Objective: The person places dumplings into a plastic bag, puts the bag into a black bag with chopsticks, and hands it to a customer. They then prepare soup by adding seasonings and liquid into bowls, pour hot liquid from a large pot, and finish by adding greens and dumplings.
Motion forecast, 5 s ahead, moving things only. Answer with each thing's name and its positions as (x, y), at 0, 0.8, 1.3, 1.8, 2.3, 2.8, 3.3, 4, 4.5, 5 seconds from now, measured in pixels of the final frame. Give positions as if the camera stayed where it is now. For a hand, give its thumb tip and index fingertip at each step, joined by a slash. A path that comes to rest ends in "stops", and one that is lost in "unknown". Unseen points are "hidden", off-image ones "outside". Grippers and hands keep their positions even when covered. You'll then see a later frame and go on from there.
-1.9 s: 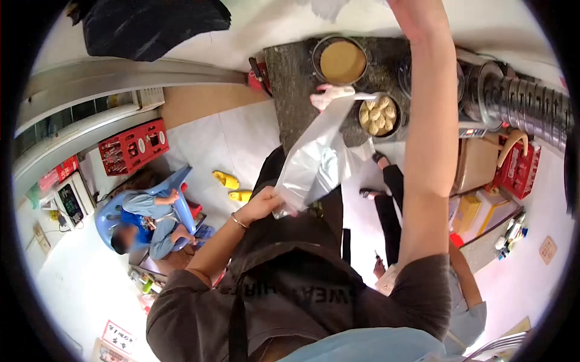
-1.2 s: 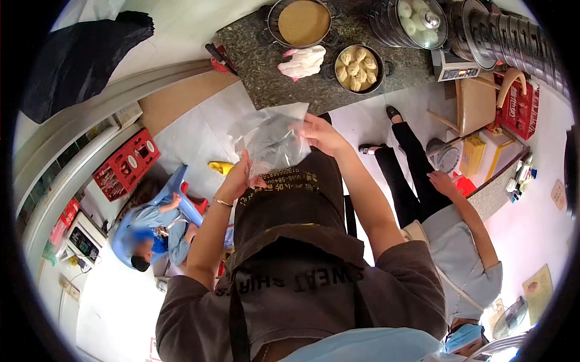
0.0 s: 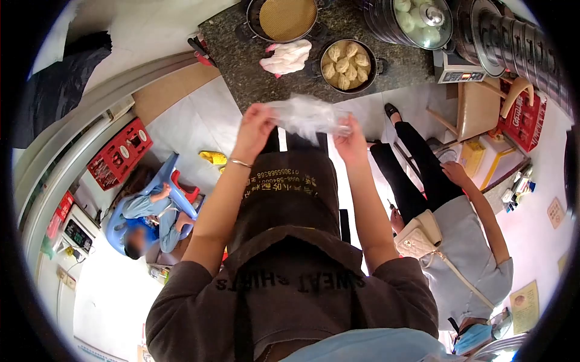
clear plastic bag: (306, 116) (268, 79) (234, 107) (253, 99) (256, 111) (244, 116) (244, 111) (246, 105) (241, 105) (233, 107)
metal steamer basket: (348, 66) (347, 69) (286, 133) (273, 89) (279, 88) (261, 99) (277, 98) (278, 14) (260, 16) (260, 16)
batch of dumplings: (346, 65) (344, 68) (287, 133) (274, 125) (261, 117) (250, 110) (252, 104) (250, 99) (245, 99) (237, 104)
round tan steamer liner: hidden (349, 84) (295, 151) (277, 135) (260, 120) (245, 107) (246, 104) (244, 97) (247, 99) (241, 103)
left hand: (267, 110)/(265, 109) (249, 113)/(251, 110) (243, 141)/(241, 143) (273, 127)/(271, 108) (257, 135)/(252, 122) (250, 141)/(244, 128) (236, 130)/(234, 118) (238, 134)/(231, 119) stops
right hand: (351, 117)/(348, 117) (379, 67)/(382, 66) (331, 136)/(326, 139) (293, 126)/(296, 119) (294, 123)/(296, 118) (282, 129)/(286, 124) (326, 97)/(324, 101) (333, 21)/(324, 22) (257, 108)/(255, 101) (248, 123)/(248, 120)

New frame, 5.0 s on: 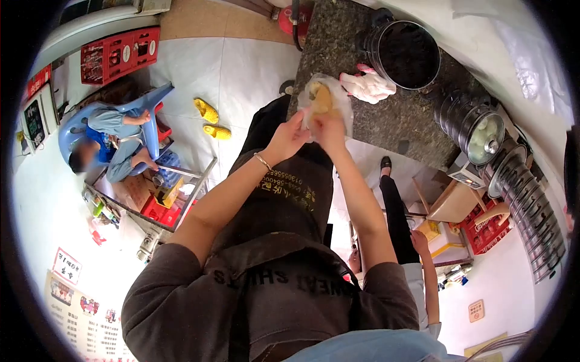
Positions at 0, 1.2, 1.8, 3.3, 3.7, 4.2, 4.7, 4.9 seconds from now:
clear plastic bag: (323, 103) (320, 105) (319, 110) (320, 108) (315, 89) (320, 88) stops
batch of dumplings: (320, 100) (319, 102) (318, 109) (316, 107) (311, 83) (320, 85) stops
round tan steamer liner: (323, 101) (318, 111) (392, 82) (402, 55) stops
left hand: (308, 133)/(307, 110) (299, 133)/(301, 110) (296, 133)/(294, 129) (280, 133)/(279, 129) (330, 148)/(347, 118) (280, 90)/(282, 81) (343, 141)/(362, 113) (350, 118)/(355, 106)
right hand: (315, 123)/(315, 120) (313, 133)/(313, 132) (422, 88)/(423, 82) (361, 104)/(362, 101) (338, 143)/(338, 138) (371, 143)/(372, 141) (359, 133)/(360, 126) (355, 112)/(355, 103)

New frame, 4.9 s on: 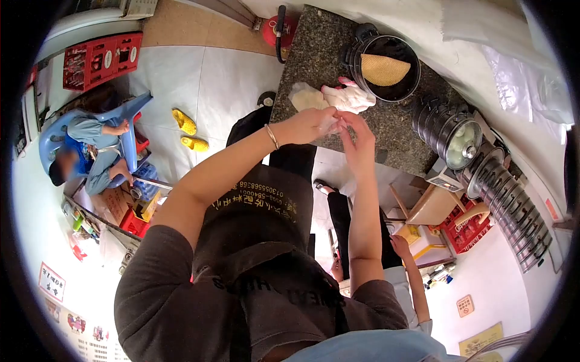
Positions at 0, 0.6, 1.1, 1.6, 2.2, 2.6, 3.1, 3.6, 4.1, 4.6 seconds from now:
clear plastic bag: (308, 100) (305, 90) (305, 103) (297, 98) (288, 92) (288, 92) (308, 106) (229, 148) (168, 157) (163, 228)
batch of dumplings: (306, 99) (301, 86) (298, 99) hidden hidden hidden (303, 106) (226, 144) (169, 180) hidden
black plastic bag: hidden outside outside (244, 77) (271, 115) (299, 131) (233, 119) (203, 143) (218, 145) (196, 178)
left hand: (336, 132)/(340, 120) (325, 115)/(324, 108) (290, 120)/(273, 85) (217, 91)/(230, 87) (257, 127)/(251, 118) (248, 122)/(231, 98) (206, 117)/(205, 112) (227, 179)/(230, 163) (139, 186)/(132, 159) (90, 261)/(84, 242)
right hand: (341, 126)/(341, 118) (342, 107)/(337, 112) unknown

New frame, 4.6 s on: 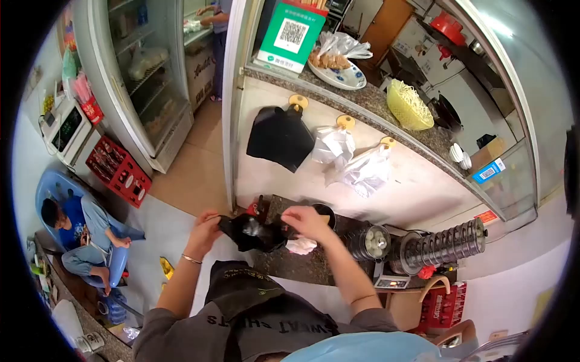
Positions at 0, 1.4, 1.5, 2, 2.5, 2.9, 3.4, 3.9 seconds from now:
black plastic bag: (254, 232) (250, 139) (250, 129) (252, 124) (265, 124) (261, 136) (266, 138) (257, 139)
chopsticks in red wrapper: hidden outside outside outside (356, 44) (284, 138) (272, 133) (251, 138)
right hand: (285, 218)/(285, 216) outside outside outside (401, 43)/(404, 38) (311, 121)/(315, 118) (277, 130)/(284, 117) (250, 82)/(247, 86)

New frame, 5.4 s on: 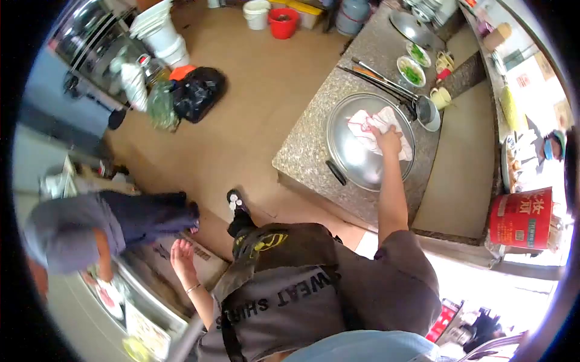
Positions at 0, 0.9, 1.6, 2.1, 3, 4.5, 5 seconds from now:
metal pot lid: (370, 141) (386, 137) (381, 119) (388, 121) stops
white cloth with red trim: (379, 130) (401, 136) (399, 123) stops
clear bag of soup with greens: (411, 71) (411, 71) (411, 71) (411, 71) (411, 72) (422, 44) (420, 48)
left hand: (175, 243)/(177, 237) (193, 18)/(196, 21) outside (406, 51)/(405, 55) (413, 56)/(412, 56) (420, 43)/(427, 49) (429, 44)/(433, 44)
right hand: (376, 127)/(393, 126) (404, 124)/(412, 135) (397, 94)/(404, 103) (401, 78)/(401, 79) (397, 77)/(396, 75) (427, 36)/(430, 38) (432, 49)/(432, 53)

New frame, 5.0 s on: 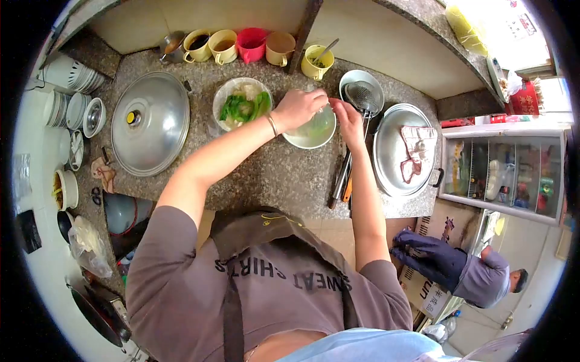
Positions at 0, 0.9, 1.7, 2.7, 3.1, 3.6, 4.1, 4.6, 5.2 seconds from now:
clear bag of soup with greens: (310, 124) (309, 120) (295, 123) (278, 120) (255, 109) stops
clear bag of soup with greens: (243, 105) (243, 105) (243, 105) (243, 105) (243, 105) (234, 103) (225, 100) (230, 108) (237, 106)
left hand: (318, 110)/(321, 104) (313, 95)/(317, 97) (310, 103)/(310, 98) (302, 113)/(292, 92) (212, 126)/(211, 128) (201, 94)/(202, 97) (203, 101)/(208, 92) (230, 93)/(229, 93) (212, 103)/(206, 104)
right hand: (335, 107)/(331, 104) (341, 98)/(338, 95) (318, 116)/(316, 116) (339, 112)/(337, 109) (269, 142)/(270, 136) (267, 88)/(267, 91) (259, 97)/(264, 91) (238, 101)/(239, 98) (265, 87)/(263, 88)

